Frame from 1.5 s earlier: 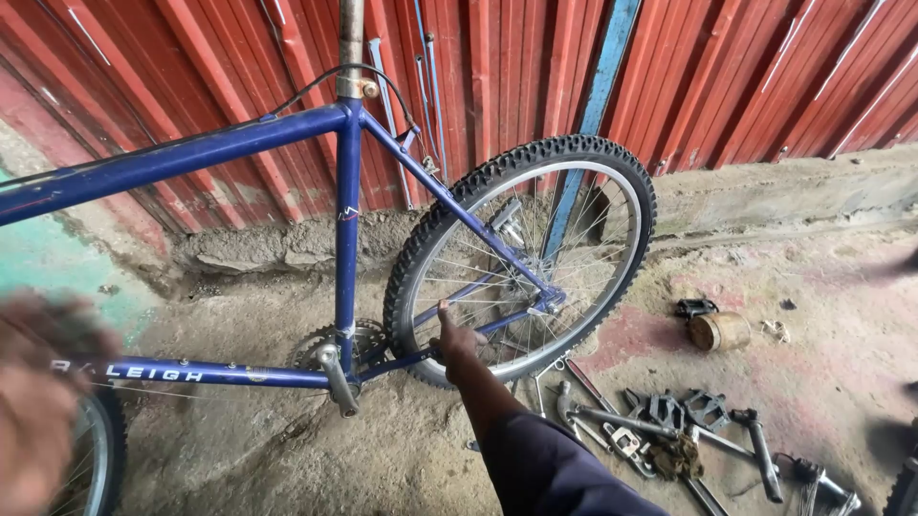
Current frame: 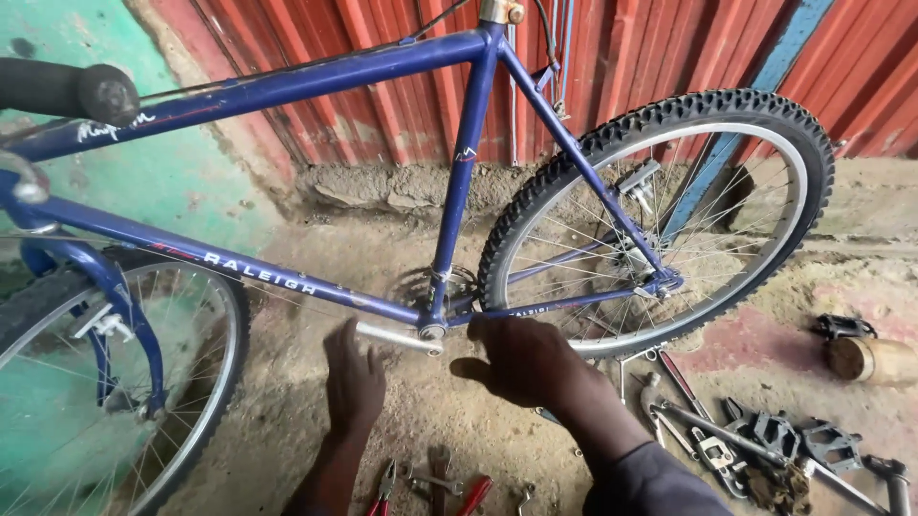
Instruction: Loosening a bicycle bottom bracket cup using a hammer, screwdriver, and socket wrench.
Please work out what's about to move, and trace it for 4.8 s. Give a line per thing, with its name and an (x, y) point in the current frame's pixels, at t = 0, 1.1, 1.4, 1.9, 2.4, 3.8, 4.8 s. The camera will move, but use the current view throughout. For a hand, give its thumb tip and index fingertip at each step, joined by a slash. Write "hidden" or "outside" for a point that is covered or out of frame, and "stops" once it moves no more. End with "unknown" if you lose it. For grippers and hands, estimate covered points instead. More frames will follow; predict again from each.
silver crank arm: (397, 338) (377, 357) (380, 369) (435, 356) (408, 375) stops
red-handled screwdriver: (470, 500) (470, 500) (470, 500) (470, 500) (470, 500) (470, 500) (457, 426)
left hand: (372, 351)/(350, 318) (411, 387)/(414, 361) (427, 377)/(415, 362) (435, 360)/(435, 356) (371, 431)/(362, 432) outside/(370, 512) (387, 473)/(375, 455)
right hand: (459, 367)/(479, 346) (466, 359)/(485, 338) (454, 370)/(474, 351) (394, 468)/(422, 452) (382, 509)/(404, 487) outside/(457, 506) (476, 424)/(514, 435)

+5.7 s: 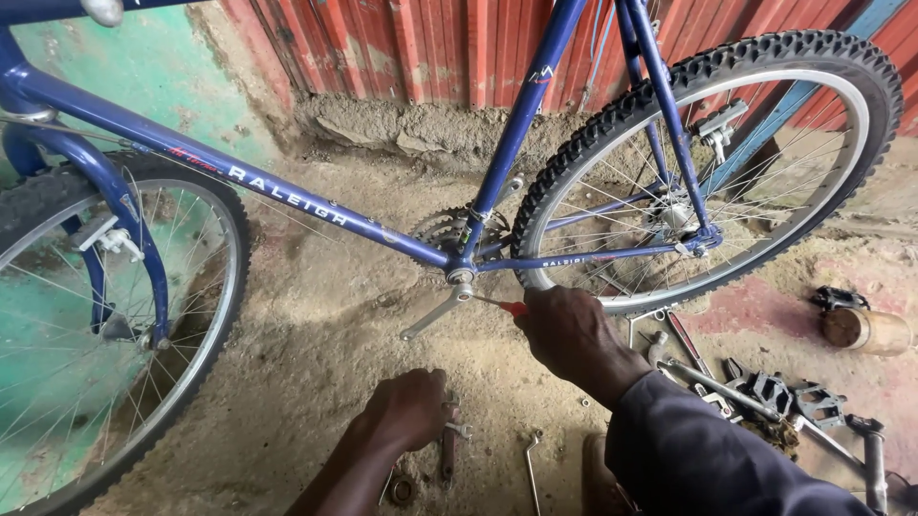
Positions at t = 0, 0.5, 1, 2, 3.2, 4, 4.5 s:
red-handled screwdriver: (509, 307) (493, 326) (498, 327) (473, 345) (479, 328) (450, 355) (499, 318)
left hand: (446, 409)/(432, 392) (441, 416)/(430, 402) (437, 414)/(424, 408) (477, 353)/(482, 390) (422, 422)/(423, 414) (430, 415)/(411, 405) (438, 427)/(422, 411)
right hand: (522, 317)/(535, 320) (509, 344)/(514, 327) (511, 327)/(522, 335) (472, 364)/(460, 390) (498, 371)/(497, 334) (471, 379)/(466, 353) (510, 338)/(520, 330)

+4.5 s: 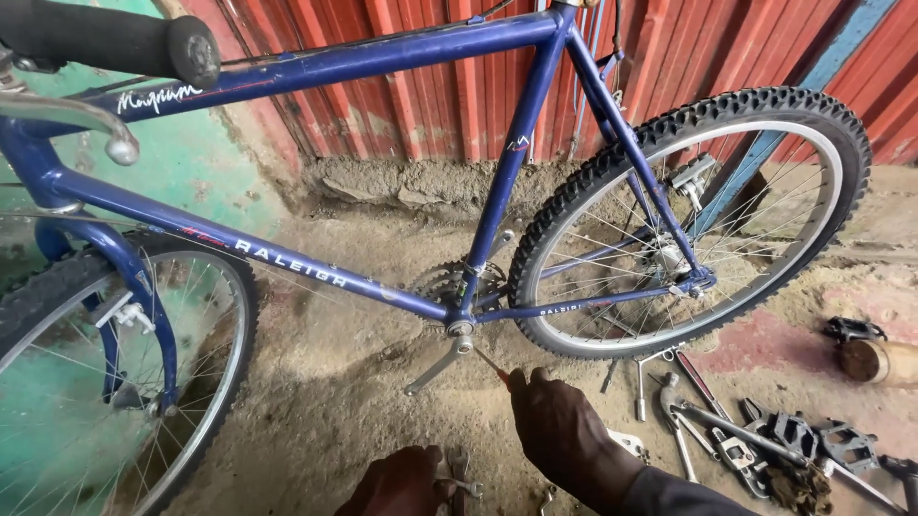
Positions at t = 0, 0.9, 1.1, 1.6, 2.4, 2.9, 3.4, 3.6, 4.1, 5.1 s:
red-handled screwdriver: (501, 373) hidden hidden hidden (496, 478) (506, 394) (519, 387) (515, 384) (504, 381) (491, 376)
claw hammer: (716, 421) (716, 421) (716, 421) (716, 421) (647, 356) (582, 307) (635, 327) (636, 326) (628, 328) (621, 338)
left hand: (448, 488)/(432, 471) (473, 451)/(466, 384) (466, 430)/(473, 405) unknown
right hand: (514, 392)/(523, 384) (468, 416)/(474, 382) (457, 452)/(461, 408) (717, 405)/(726, 398) (678, 381)/(697, 381) (568, 332)/(574, 374) (600, 330)/(608, 373) (601, 333)/(610, 377) (596, 336)/(607, 381) (588, 345)/(596, 380)

